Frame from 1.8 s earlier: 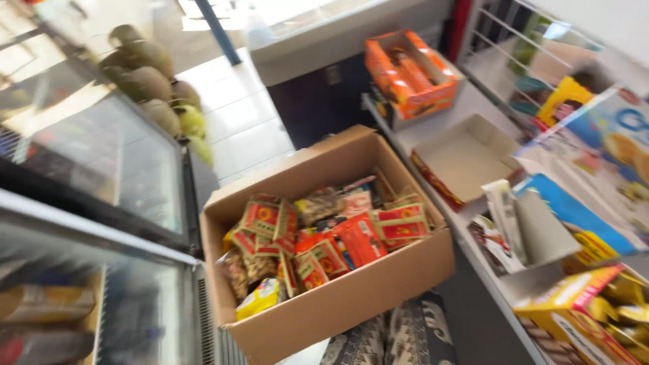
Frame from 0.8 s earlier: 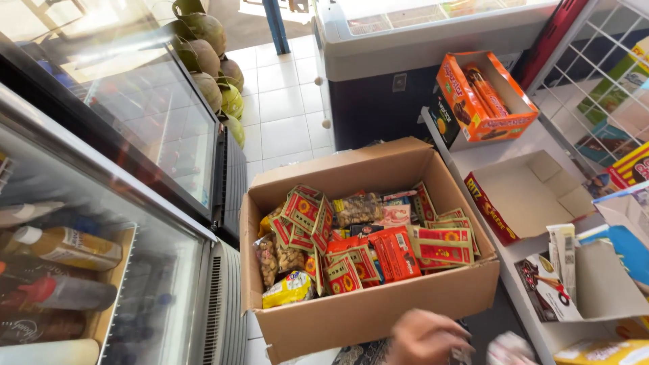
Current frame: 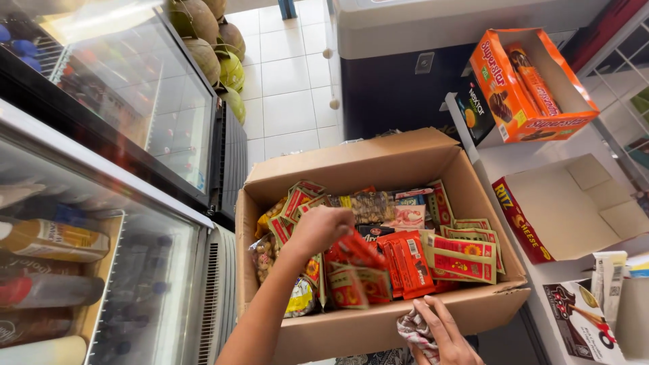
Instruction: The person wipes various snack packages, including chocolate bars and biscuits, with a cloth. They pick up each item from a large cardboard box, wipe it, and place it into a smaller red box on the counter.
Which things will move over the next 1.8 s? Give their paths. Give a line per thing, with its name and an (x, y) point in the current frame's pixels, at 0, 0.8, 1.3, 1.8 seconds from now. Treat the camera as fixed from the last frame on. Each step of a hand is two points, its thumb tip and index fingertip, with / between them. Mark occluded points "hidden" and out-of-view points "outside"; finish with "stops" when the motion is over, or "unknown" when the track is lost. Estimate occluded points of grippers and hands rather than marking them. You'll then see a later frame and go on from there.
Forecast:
patterned wiping cloth: (417, 333) outside outside outside
red Snaps snack packet: (356, 250) outside outside outside
left hand: (344, 235)/(344, 236) (387, 304)/(393, 306) outside outside
right hand: (411, 344)/(418, 296) outside outside outside

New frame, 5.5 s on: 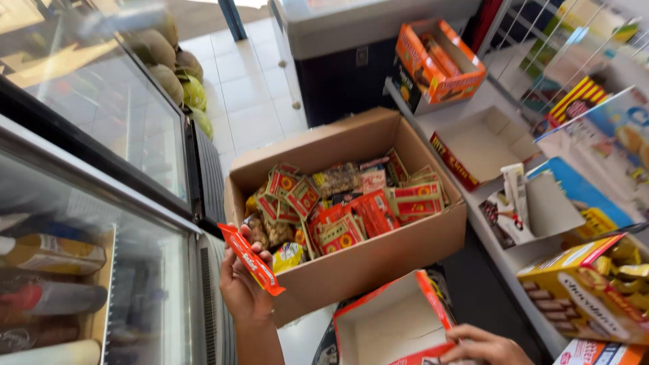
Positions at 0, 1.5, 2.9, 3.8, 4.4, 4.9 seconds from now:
patterned wiping cloth: hidden (384, 288) (369, 310) (392, 272) (410, 293) (398, 283)
red Snaps snack packet: (251, 260) (363, 264) (375, 273) (372, 295) (378, 291) (380, 301)
small red display box: (393, 326) (373, 290) stops
left hand: (231, 250)/(234, 233) (343, 257)/(350, 229) (354, 255)/(374, 239) (381, 274)/(383, 244) (351, 260)/(362, 253) (357, 263)/(375, 253)
right hand: outside (388, 300)/(380, 275) (370, 327)/(361, 308) (389, 285)/(387, 261) (405, 299)/(409, 279) (391, 294)/(393, 272)

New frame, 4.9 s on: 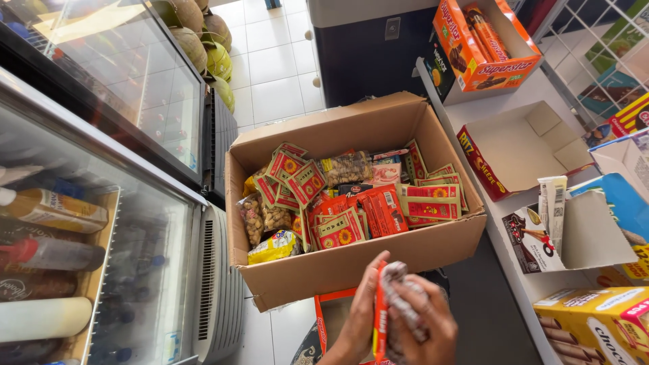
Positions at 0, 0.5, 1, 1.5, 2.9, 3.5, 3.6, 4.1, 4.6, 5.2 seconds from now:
patterned wiping cloth: (403, 296) (420, 289) (411, 296) (409, 294) (471, 364) (473, 364) (474, 361) (453, 322) (463, 324) (387, 274)
red Snaps snack packet: (381, 310) (390, 310) (372, 288) (383, 294) (420, 328) (433, 329) (430, 327) (422, 323) stops
red Snaps snack packet: (382, 211) (382, 211) (382, 211) (382, 211) (382, 211) (382, 211) (382, 211) (382, 211) (388, 218) (410, 243)
small red display box: (350, 326) (350, 326) (350, 326) (350, 326) (430, 308) (431, 300) (424, 301) (440, 343) stops
left hand: (361, 266)/(382, 257) (401, 304)/(406, 270) (358, 275)/(366, 249) (382, 283)/(399, 266) (421, 329)/(408, 298) (415, 348)/(417, 326) (412, 344)/(415, 320) (342, 211)/(349, 200) (377, 194)/(376, 190) (373, 258)/(364, 268)
right hand: (393, 306)/(398, 284) (411, 295)/(421, 274) (401, 301)/(410, 277) (407, 291)/(417, 274) (458, 359)/(461, 333) (460, 361)/(463, 333) outside/(465, 332) (462, 335)/(459, 313) (471, 331)/(465, 310) (385, 280)/(391, 249)

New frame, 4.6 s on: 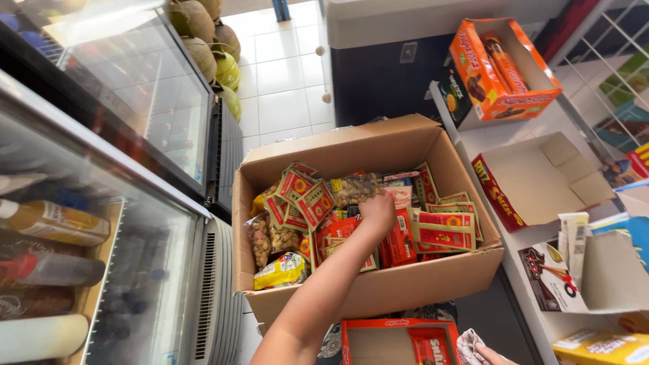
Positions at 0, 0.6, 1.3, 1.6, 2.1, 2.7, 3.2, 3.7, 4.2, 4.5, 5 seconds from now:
patterned wiping cloth: (471, 348) (407, 307) (465, 317) (470, 360) (382, 345) (362, 361) (378, 337) (413, 311) (415, 320) (373, 353) (406, 360)
red Snaps snack packet: (398, 235) (429, 271) (423, 291) (437, 311) (377, 324) (380, 317) (377, 325) (383, 335) (390, 336) (363, 312) (379, 328)
left hand: (387, 210)/(385, 205) (388, 285)/(379, 295) (387, 303)/(378, 309) (384, 299)/(376, 303) (358, 281)/(376, 257) (355, 280)/(390, 260) (345, 290)/(386, 262) (365, 302)/(389, 274) (379, 313)/(395, 290) (329, 288)/(364, 275) (358, 281)/(384, 289)
right hand: (479, 356)/(473, 334) (405, 313)/(412, 281) (458, 312)/(465, 289) (515, 348)/(473, 315) (401, 353)/(385, 338) outside/(367, 355) (388, 352)/(380, 329) (408, 322)/(406, 289) (420, 323)/(414, 290) outside/(375, 344) outside/(407, 343)

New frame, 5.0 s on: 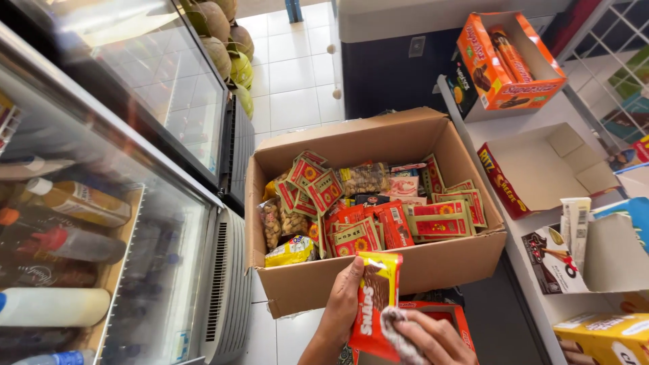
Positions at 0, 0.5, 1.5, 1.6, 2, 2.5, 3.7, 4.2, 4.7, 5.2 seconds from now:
patterned wiping cloth: (401, 335) (391, 342) (415, 304) (397, 307) (448, 313) (459, 331) (435, 342) outside stops
red Snaps snack packet: (376, 303) (374, 304) (399, 292) (413, 288) (410, 279) (414, 286) (402, 317) outside (408, 342) (398, 340)
left hand: (359, 260)/(383, 270) (357, 260)/(380, 271) (393, 284)/(403, 278) (389, 283)/(403, 275) (377, 284)/(394, 273) (375, 292)/(389, 275) (405, 301)/(420, 266) (443, 360)/(416, 330) (405, 356)/(433, 345) (396, 358)/(396, 331)
right hand: (405, 343)/(403, 319) (398, 350)/(396, 328) (412, 326)/(427, 287) (394, 330)/(408, 287) (442, 309)/(456, 280) (465, 303)/(478, 284) (430, 348)/(436, 320) (461, 352)/(470, 338) stops

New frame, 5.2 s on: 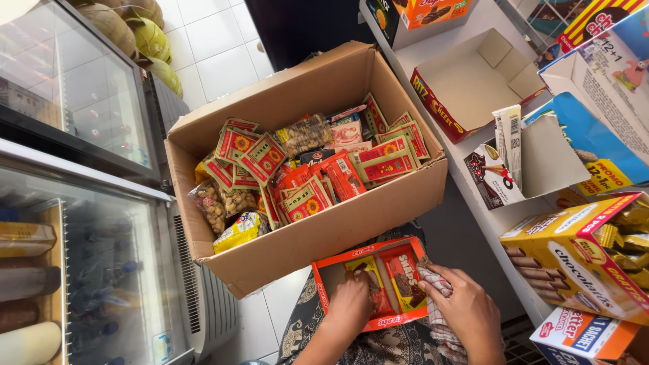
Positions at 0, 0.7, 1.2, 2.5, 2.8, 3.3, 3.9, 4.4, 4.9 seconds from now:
patterned wiping cloth: (438, 304) (443, 291) (447, 275) (363, 263) (406, 257) (413, 263) (338, 292) (329, 297) (332, 294)
red Snaps snack packet: (370, 287) (366, 280) (357, 295) (357, 295) (357, 295) (357, 295) (357, 295) (357, 295) hidden
red Snaps snack packet: (295, 177) (295, 177) hidden (361, 228) (365, 249) (360, 255) (339, 258) (332, 244) (341, 255)
small red display box: (372, 287) (377, 286) (376, 284) (336, 331) stops
left hand: (368, 306)/(364, 280) (375, 309)/(377, 277) (298, 178)/(297, 173) (338, 251)/(324, 261) (339, 264)/(322, 268) (319, 260)/(302, 262) (318, 249)/(343, 212) (308, 238)/(338, 224) (308, 238)/(347, 217)
right hand: (422, 283)/(433, 268) (432, 286)/(441, 264) (439, 281)/(448, 260) (370, 272)/(369, 239) (401, 240)/(411, 215) (420, 245)/(424, 225) (336, 304)/(334, 287) (334, 302)/(323, 293) (334, 302)/(326, 286)

